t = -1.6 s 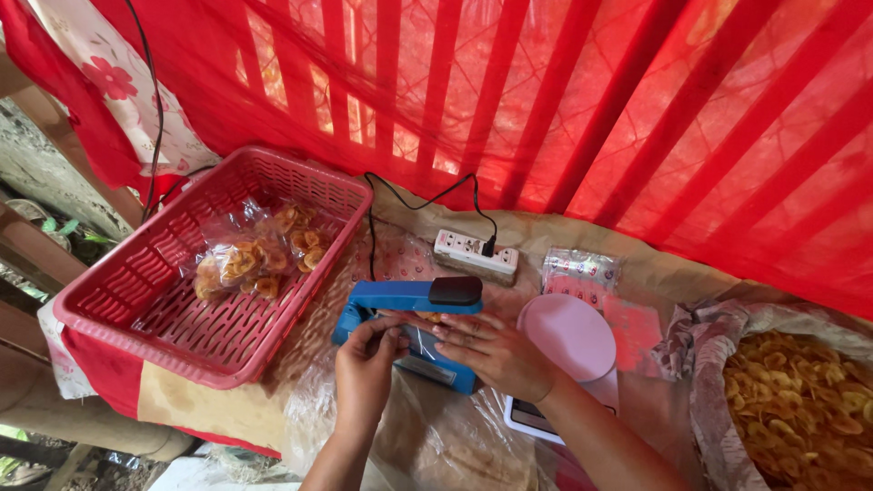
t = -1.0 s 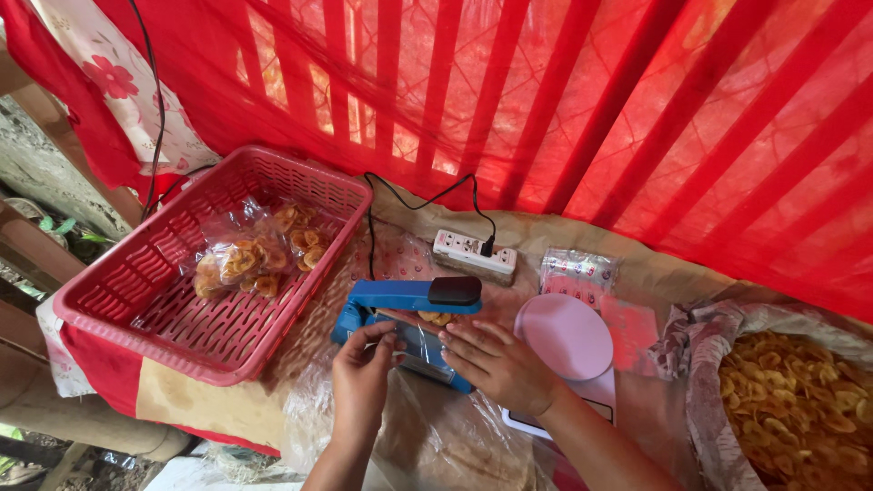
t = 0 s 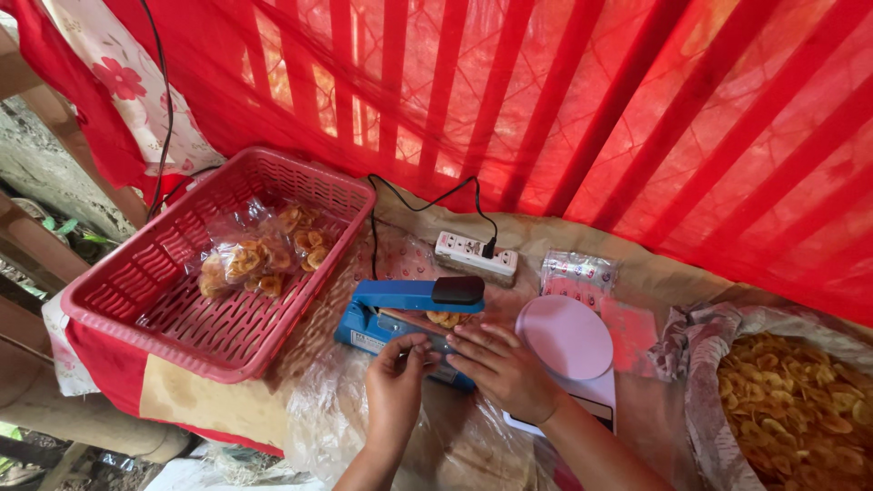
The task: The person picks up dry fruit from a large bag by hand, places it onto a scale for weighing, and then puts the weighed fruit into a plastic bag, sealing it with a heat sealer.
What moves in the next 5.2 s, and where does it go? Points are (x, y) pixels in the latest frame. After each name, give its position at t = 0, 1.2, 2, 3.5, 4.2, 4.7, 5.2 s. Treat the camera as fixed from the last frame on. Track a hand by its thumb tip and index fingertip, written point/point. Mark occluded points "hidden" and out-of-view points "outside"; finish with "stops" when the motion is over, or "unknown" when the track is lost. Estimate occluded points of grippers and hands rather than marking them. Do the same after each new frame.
left hand: (419, 345)/(426, 339) (415, 339)/(416, 331) (414, 343)/(417, 334) (406, 344)/(403, 332) (403, 343)/(399, 329) (412, 346)/(412, 334) (415, 347)/(412, 336)
right hand: (474, 375)/(454, 355) (470, 337)/(465, 309) (458, 317)/(453, 287) (438, 374)/(429, 322) (428, 372)/(427, 312) (426, 376)/(417, 316) (442, 375)/(444, 316)

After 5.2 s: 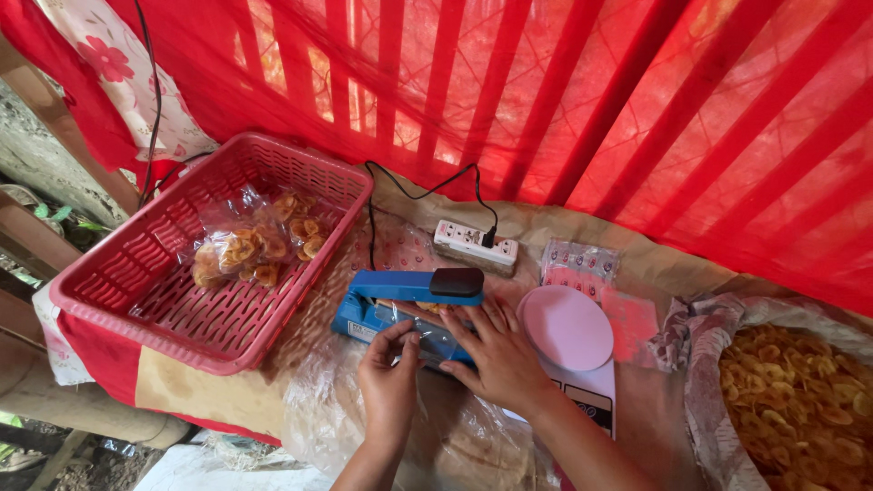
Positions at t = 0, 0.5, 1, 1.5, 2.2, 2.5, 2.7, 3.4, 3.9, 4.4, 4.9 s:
blue heat sealer with hinged lever: (413, 285) (415, 291) (415, 303) (419, 307) (415, 306) (419, 305) (416, 307) (421, 298) (417, 299) stops
left hand: (415, 338)/(412, 326) (415, 338)/(413, 328) (416, 341)/(408, 329) (398, 347)/(413, 346) (418, 335)/(430, 352) (418, 337)/(429, 354) (421, 339)/(430, 354) (424, 321)/(433, 339) (423, 329)/(434, 340) stops
right hand: (443, 367)/(445, 308) (467, 320)/(457, 286) (473, 342)/(466, 314) (480, 338)/(471, 320) (483, 342)/(470, 321) (485, 342)/(472, 321) (483, 344)/(470, 323) (463, 312)/(453, 291) (463, 323)/(455, 295) (469, 336)/(462, 308) (471, 338)/(464, 310)

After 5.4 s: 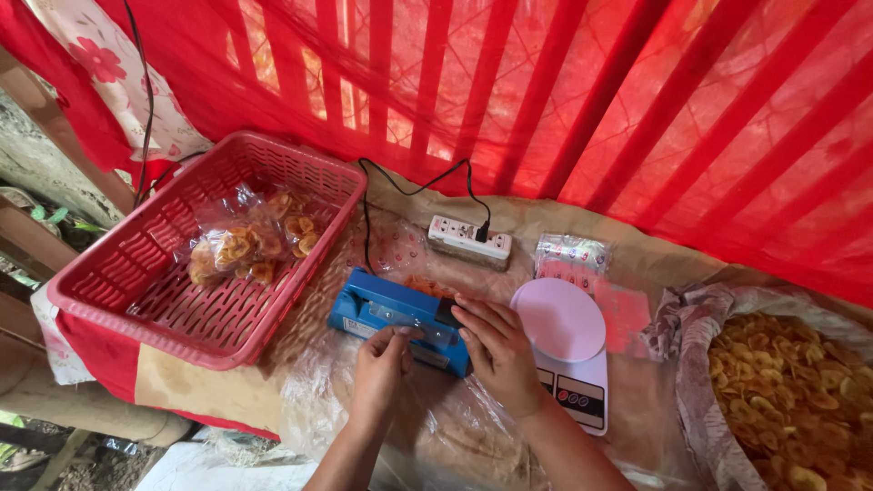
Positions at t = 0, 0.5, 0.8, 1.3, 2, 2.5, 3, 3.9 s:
small clear packet of banana chips: (420, 311) (421, 312) (421, 311) (421, 312) (452, 323) (551, 380) (530, 408) (516, 417)
left hand: (406, 329)/(419, 335) (408, 328)/(420, 339) (407, 330)/(419, 342) (413, 330)/(423, 346) (443, 325)/(455, 336) (490, 354)/(482, 318) (504, 390)/(520, 375) (485, 373)/(498, 370)
right hand: (461, 331)/(456, 308) (461, 330)/(455, 309) (459, 331)/(453, 309) (459, 333)/(451, 308) (477, 372)/(492, 289) (542, 375)/(540, 349) (519, 394)/(513, 378) (512, 406)/(505, 387)

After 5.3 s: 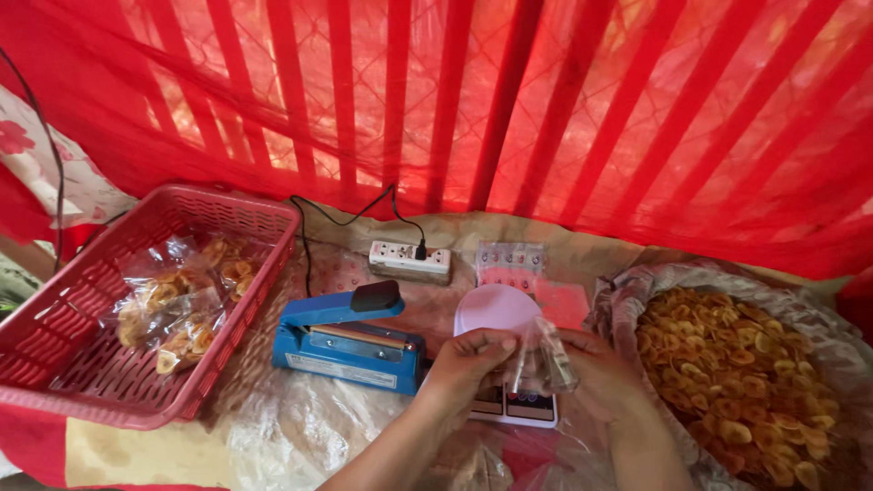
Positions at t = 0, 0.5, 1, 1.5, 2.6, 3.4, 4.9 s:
small clear open plastic bag: (540, 357) (530, 368) (522, 345) (525, 380) (513, 383) (532, 374) (541, 326)
left hand: (509, 341)/(513, 337) (520, 354)/(536, 353) (500, 335)/(495, 339) (532, 364)/(523, 360) (524, 382)/(515, 388) (510, 375)/(510, 371) (520, 338)/(535, 310)
right hand: (554, 346)/(538, 343) (592, 338)/(524, 349) (553, 363)/(546, 353) (522, 386)/(527, 379) (513, 383)/(517, 366) (552, 373)/(566, 350) (759, 391)/(756, 365)

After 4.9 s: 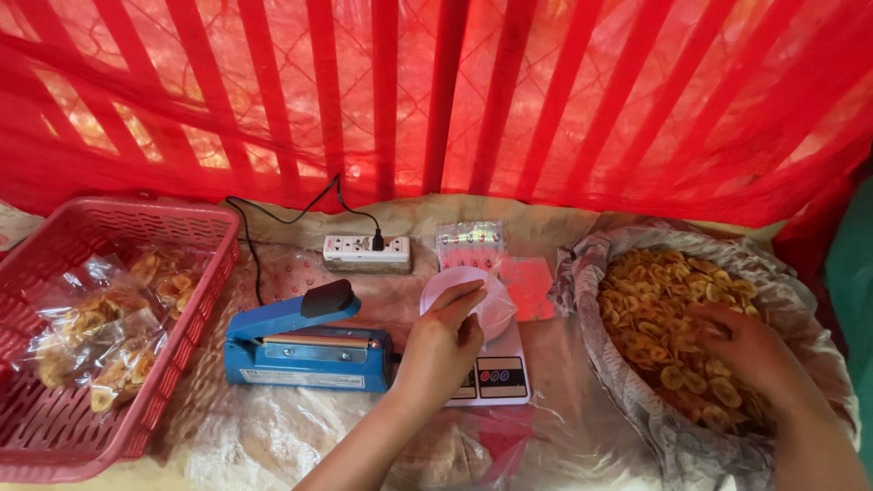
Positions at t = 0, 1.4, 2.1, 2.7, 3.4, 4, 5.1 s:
small clear open plastic bag: (491, 307) (525, 290) (530, 295) (522, 288) (521, 289) (484, 279) (488, 280)
handful of banana chips: (696, 336) (528, 276) (530, 282) (515, 289) (499, 287) (486, 284) hidden
left hand: (472, 322)/(483, 291) (530, 292)/(526, 259) (533, 304)/(528, 279) (526, 300)/(521, 262) (523, 301)/(519, 263) (484, 279)/(478, 242) (487, 287)/(486, 256)
right hand: (692, 335)/(688, 312) (539, 271)/(524, 269) (534, 297)/(528, 281) (531, 274)/(528, 262) (523, 278)/(531, 262) (632, 344)/(625, 307) (499, 266)/(497, 245)

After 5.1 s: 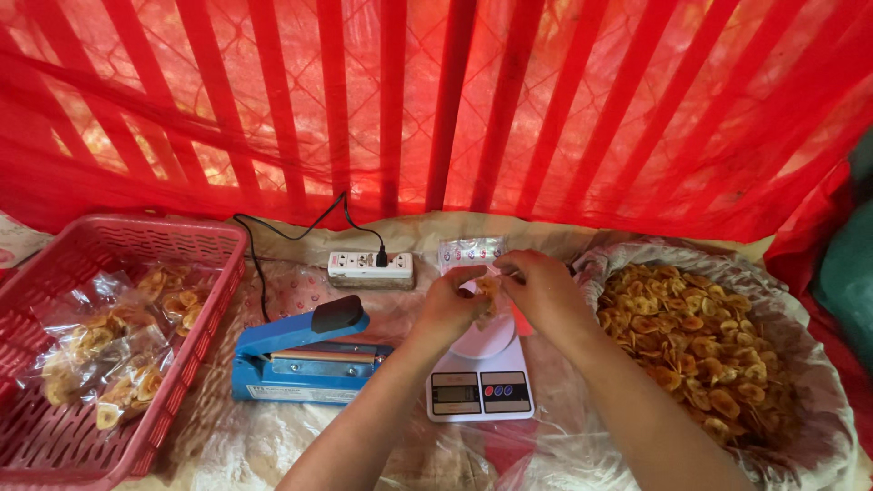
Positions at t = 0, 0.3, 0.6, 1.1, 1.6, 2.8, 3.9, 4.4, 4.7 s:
small clear open plastic bag: (488, 293) (492, 292) (498, 299) (500, 286) (500, 283) (482, 299) (473, 308) (509, 314) (514, 373)
handful of banana chips: hidden hidden hidden hidden hidden (606, 286) hidden (503, 328) (509, 388)
left hand: (487, 301)/(485, 271) (485, 295)/(496, 281) (472, 293)/(475, 291) (488, 278)/(489, 270) (486, 278)/(499, 265) (474, 305)/(485, 279) (475, 311)/(479, 289) (486, 312)/(494, 313) (489, 323)/(488, 322)
right hand: (499, 280)/(496, 260) (507, 274)/(507, 260) (507, 277)/(515, 275) (513, 280)/(523, 287) (623, 305)/(633, 311) (611, 283)/(611, 263) (500, 323)/(476, 309) (534, 334)/(541, 316) (543, 350)/(551, 343)

